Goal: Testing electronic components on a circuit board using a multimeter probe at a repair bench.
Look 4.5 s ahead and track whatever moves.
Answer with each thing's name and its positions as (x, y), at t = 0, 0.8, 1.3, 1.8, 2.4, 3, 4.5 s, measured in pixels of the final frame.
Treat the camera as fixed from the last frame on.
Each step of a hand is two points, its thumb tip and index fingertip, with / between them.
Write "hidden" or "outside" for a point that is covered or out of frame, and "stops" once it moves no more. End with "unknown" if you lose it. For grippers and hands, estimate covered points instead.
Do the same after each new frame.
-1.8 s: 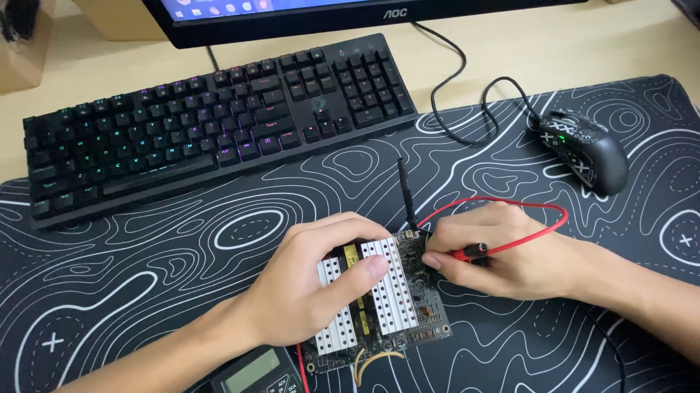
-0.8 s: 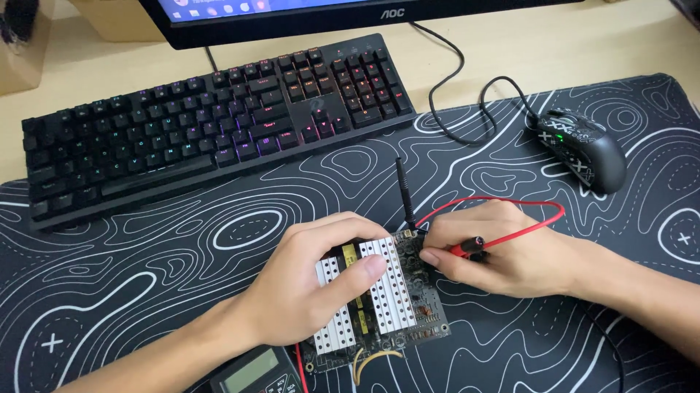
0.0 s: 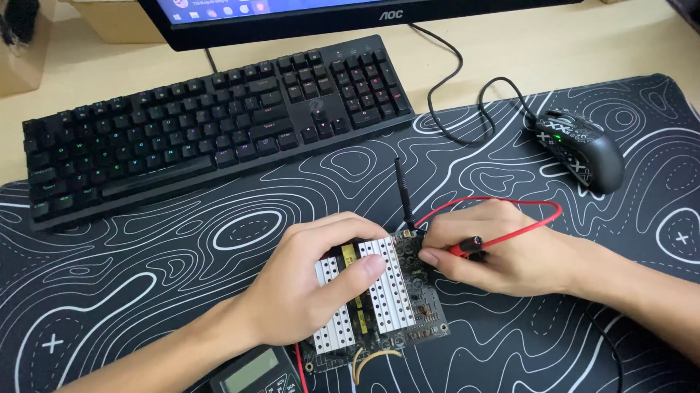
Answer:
red multimeter probe: (458, 250) (462, 253) (472, 237) (459, 259) (463, 248) (453, 256) (432, 246)
left hand: (380, 259)/(391, 245) (382, 260)/(391, 246) (381, 261)/(391, 248) (381, 256)/(393, 251) (381, 257)/(392, 249) (375, 260)/(391, 246) (372, 237)/(387, 242)
right hand: (425, 257)/(444, 264) (428, 260)/(442, 266) (435, 242)/(444, 253) (424, 267)/(454, 277) (428, 255)/(444, 266) (423, 266)/(426, 270) (421, 263)/(397, 255)

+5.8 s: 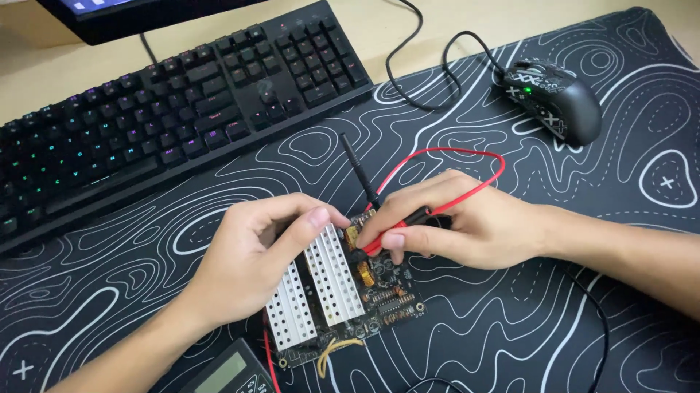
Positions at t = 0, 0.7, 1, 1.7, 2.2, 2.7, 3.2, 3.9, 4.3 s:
red multimeter probe: (394, 230) (404, 207) (410, 208) (421, 183) (419, 167) (385, 219) (389, 219) (344, 286) (354, 288)
circuit board with silver heatsinks: (337, 290) (339, 287) (340, 287) (336, 289) (326, 287) (312, 281) (319, 285) stops
left hand: (325, 212)/(349, 229) (324, 216)/(346, 228) (324, 216)/(347, 230) (333, 246)/(355, 226) (290, 227)/(311, 239) (294, 226)/(313, 245) (287, 229)/(314, 241) (303, 235)/(313, 245) (301, 244)/(317, 244)
right hand: (387, 243)/(358, 243) (395, 208)/(377, 224) (393, 227)/(375, 230) (404, 199)/(391, 196) (414, 188)/(405, 181) (380, 229)/(369, 226) (380, 229)/(371, 223) (336, 294)/(321, 291) (342, 299)/(328, 293)

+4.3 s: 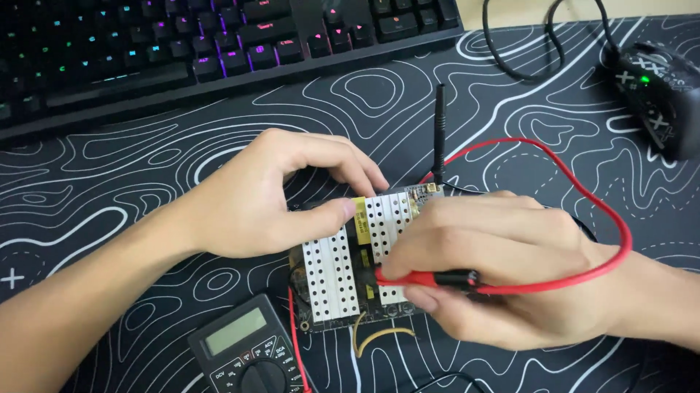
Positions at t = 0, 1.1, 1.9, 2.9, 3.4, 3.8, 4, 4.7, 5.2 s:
red multimeter probe: (424, 278) (530, 203) (504, 169) (469, 225) (448, 237) (444, 238) (441, 238) stops
circuit board with silver heatsinks: (369, 261) (373, 257) (383, 250) (383, 251) (378, 251) (378, 251) (377, 248) (376, 256) (375, 255)
left hand: (352, 208)/(369, 212) (410, 327)/(398, 187) (375, 225)/(381, 125) (377, 250)/(382, 142) (383, 281)/(387, 153) (384, 277)/(390, 161) (386, 280)/(395, 166) (394, 291)/(396, 178) (395, 295)/(392, 183)
right hand: (409, 289)/(389, 276) (499, 212)/(486, 209) (478, 165)/(463, 174) (447, 230)/(442, 232) (430, 243)/(424, 249) (427, 244)/(423, 252) (424, 247)/(422, 256) (422, 253)/(432, 247) (420, 247)/(433, 245)

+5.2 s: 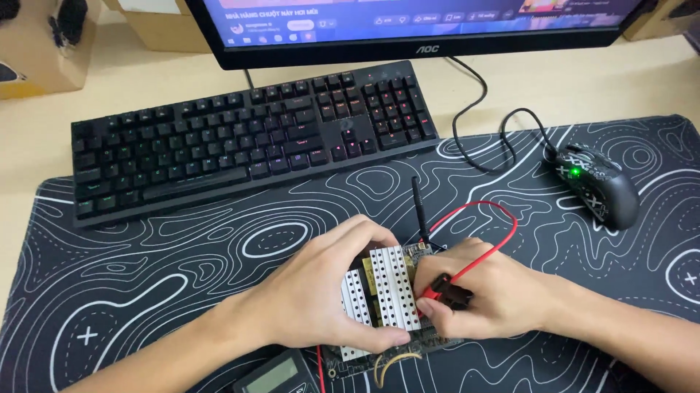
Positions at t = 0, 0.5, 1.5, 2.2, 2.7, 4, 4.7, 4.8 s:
right hand: (418, 304)/(428, 302) (419, 303)/(425, 301) (413, 307)/(446, 303) stops

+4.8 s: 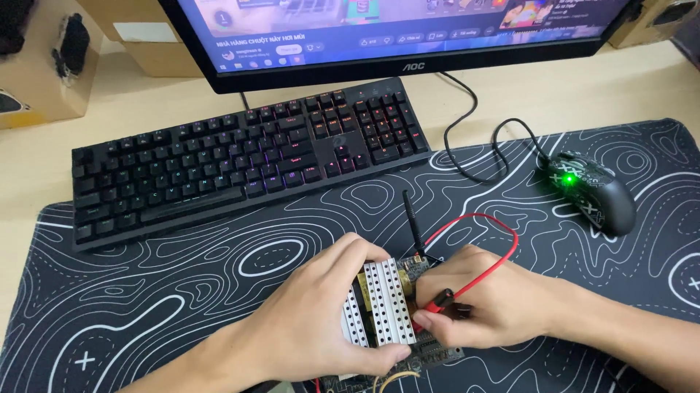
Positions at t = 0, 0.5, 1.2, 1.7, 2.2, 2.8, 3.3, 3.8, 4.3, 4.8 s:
red multimeter probe: (433, 307) (453, 268) (449, 276) (447, 275) (446, 272) (459, 274) (458, 266) (459, 256) (460, 248) (459, 249)
left hand: (402, 356)/(387, 266) (403, 360)/(390, 268) (408, 365)/(386, 271) (407, 365)/(388, 271) (415, 371)/(388, 271) (397, 324)/(400, 271) (392, 319)/(399, 269) stops
right hand: (415, 319)/(444, 317) (438, 273)/(457, 282) (432, 278)/(464, 282) (431, 277)/(464, 281) (430, 274)/(462, 278) (438, 276)/(439, 287) (441, 273)/(437, 281) (440, 266)/(436, 274) (441, 255)/(433, 262) (439, 253)/(429, 259)

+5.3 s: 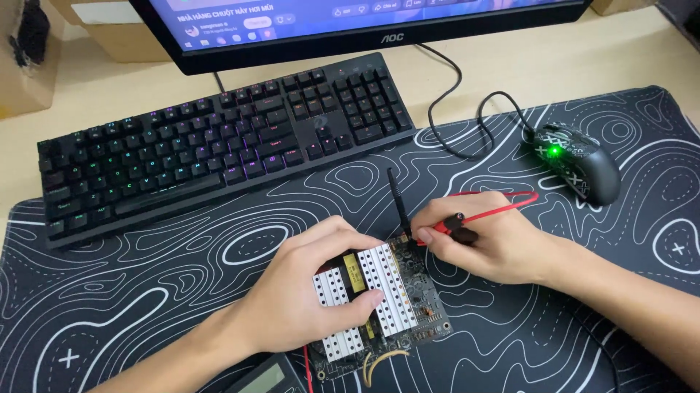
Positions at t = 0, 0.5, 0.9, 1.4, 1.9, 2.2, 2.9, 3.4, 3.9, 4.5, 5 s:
left hand: (378, 297)/(384, 253) (379, 298)/(387, 247) (381, 290)/(381, 254) (379, 289)/(383, 253) (408, 341)/(384, 246) (402, 334)/(378, 241) (405, 339)/(381, 250) (406, 340)/(384, 250) (404, 342)/(383, 249) stops

